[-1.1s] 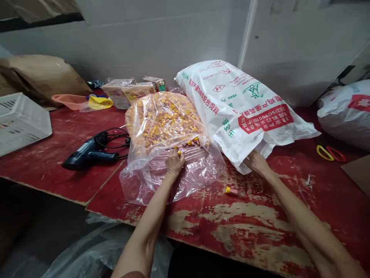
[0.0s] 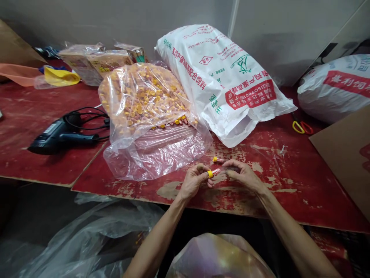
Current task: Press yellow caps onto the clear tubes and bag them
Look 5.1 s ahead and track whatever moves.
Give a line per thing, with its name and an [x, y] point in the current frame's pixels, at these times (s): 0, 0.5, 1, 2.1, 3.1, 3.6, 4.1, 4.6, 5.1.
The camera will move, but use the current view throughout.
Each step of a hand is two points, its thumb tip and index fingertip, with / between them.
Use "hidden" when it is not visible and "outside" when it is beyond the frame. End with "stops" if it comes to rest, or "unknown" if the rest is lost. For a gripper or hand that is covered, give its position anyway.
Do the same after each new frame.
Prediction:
yellow cap with pink stem: [210, 174] [215, 180] [229, 179] [214, 140] stops
clear tube: [225, 169] [224, 180] hidden hidden hidden hidden hidden hidden hidden
yellow cap with pink stem: hidden hidden hidden [170, 134] [226, 177] [220, 169] [216, 163] stops
clear tube: hidden hidden hidden hidden [233, 180] [227, 172] [222, 165] [223, 167] [223, 167]
left hand: [212, 173]/[210, 171] [216, 178]/[216, 179] [211, 177]/[215, 170] [172, 136]/[168, 136] [222, 181]/[225, 174] [196, 158]/[201, 155] [178, 122]/[180, 124] [177, 120]/[179, 121] [207, 161]/[205, 162]
right hand: [225, 172]/[223, 167] [219, 182]/[218, 179] [227, 179]/[232, 184] [224, 129]/[223, 127] [224, 178]/[225, 177] [227, 177]/[231, 180] [224, 161]/[223, 157] [231, 128]/[233, 124] [229, 158]/[226, 148]

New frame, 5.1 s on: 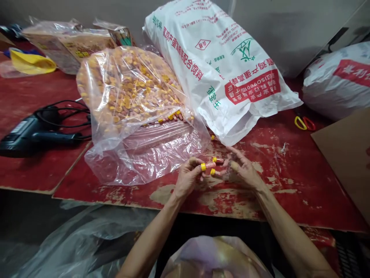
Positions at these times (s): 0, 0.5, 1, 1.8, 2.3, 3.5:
yellow cap with pink stem: [203, 167] [218, 183] [222, 170] [228, 155] [230, 147] [230, 147]
clear tube: [229, 164] [228, 186] [231, 172] [234, 157] [236, 150] [236, 150]
yellow cap with pink stem: hidden hidden hidden [156, 121] [181, 165] [220, 181]
left hand: [205, 166]/[202, 165] [220, 183]/[219, 183] [210, 177]/[217, 174] [160, 119]/[156, 123] [187, 165]/[181, 161] [223, 188]/[223, 181]
right hand: [228, 162]/[225, 148] [223, 189]/[220, 186] [241, 177]/[248, 183] [238, 148]/[234, 148] [234, 120]/[235, 117] [228, 187]/[224, 182]

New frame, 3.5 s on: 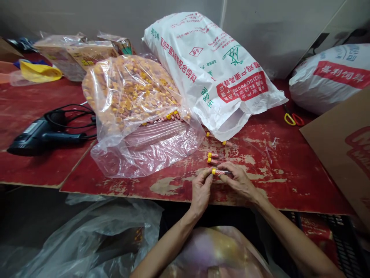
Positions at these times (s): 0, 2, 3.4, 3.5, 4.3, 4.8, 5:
yellow cap with pink stem: [214, 171] [206, 169] stops
clear tube: [223, 172] [214, 170] stops
yellow cap with pink stem: hidden [176, 155] [240, 167] [237, 168] [225, 155] hidden hidden
yellow cap with pink stem: hidden hidden hidden hidden hidden [191, 148] [202, 156]
clear tube: hidden hidden hidden hidden hidden [225, 151] [219, 158]
left hand: [214, 175]/[215, 169] [170, 152]/[168, 152] [174, 141]/[178, 140] [171, 135]/[175, 134] [171, 125]/[169, 123] [193, 147]/[189, 145] [206, 158]/[200, 156]
right hand: [219, 174]/[215, 170] [223, 122]/[228, 122] [238, 167]/[239, 169] [238, 166]/[238, 169] [231, 113]/[231, 112] [222, 151]/[224, 147] [215, 161]/[216, 156]

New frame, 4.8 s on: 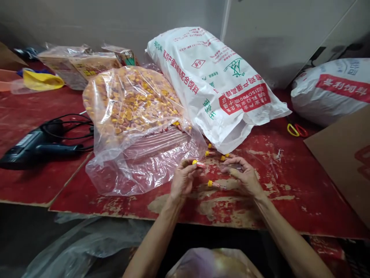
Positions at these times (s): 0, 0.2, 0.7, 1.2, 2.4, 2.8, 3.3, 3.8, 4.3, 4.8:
yellow cap with pink stem: [195, 163] [206, 173] [224, 189] [227, 186] [220, 168] [220, 168] hidden hidden hidden hidden
clear tube: [231, 167] [225, 175] [232, 187] [233, 187] [228, 171] [228, 171] hidden hidden hidden hidden
yellow cap with pink stem: hidden hidden hidden hidden [160, 161] [175, 166] [213, 179] [216, 187] [240, 186] hidden
clear tube: hidden hidden hidden hidden hidden hidden [239, 173] [226, 191] hidden hidden
left hand: [197, 164]/[192, 161] [211, 177]/[205, 173] [216, 188]/[222, 185] [162, 134]/[167, 134] [162, 161]/[156, 164] [178, 167]/[173, 163] [218, 182]/[211, 175] [220, 194]/[223, 187] [163, 146]/[167, 146] [161, 145]/[159, 143]
right hand: [228, 168]/[230, 163] [221, 180]/[221, 173] [227, 188]/[229, 189] [230, 186]/[228, 186] unknown

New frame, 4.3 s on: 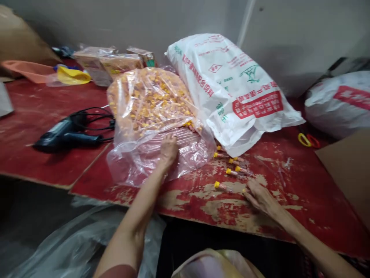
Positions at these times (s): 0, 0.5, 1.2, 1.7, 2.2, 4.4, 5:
yellow cap with pink stem: hidden [170, 140] [207, 172] [227, 191] [240, 195] hidden hidden
clear tube: hidden hidden [236, 167] [234, 194] hidden hidden hidden
yellow cap with pink stem: hidden hidden hidden hidden hidden [187, 171] [209, 182]
left hand: [175, 143]/[180, 144] [175, 141]/[173, 139] [210, 174]/[205, 170] [231, 195]/[234, 190] [186, 140]/[190, 138] [189, 173]/[185, 170] [211, 185]/[206, 180]
right hand: [247, 191]/[251, 197] [224, 161]/[220, 160] [237, 167]/[237, 162] [232, 196]/[226, 191] [243, 197]/[243, 201] [237, 134]/[239, 132] [226, 190]/[221, 186]

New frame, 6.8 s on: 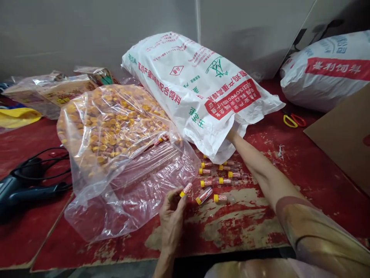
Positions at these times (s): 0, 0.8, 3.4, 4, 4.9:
yellow cap with pink stem: [182, 194] [219, 206] [223, 192] stops
clear tube: hidden [230, 214] [231, 194] stops
yellow cap with pink stem: hidden hidden [171, 190] [211, 209] [250, 198]
clear tube: hidden hidden hidden [223, 208] [257, 199]
left hand: [186, 194]/[181, 188] [223, 220]/[221, 209] [171, 194]/[169, 188] [210, 213]/[209, 205] [157, 165]/[163, 161]

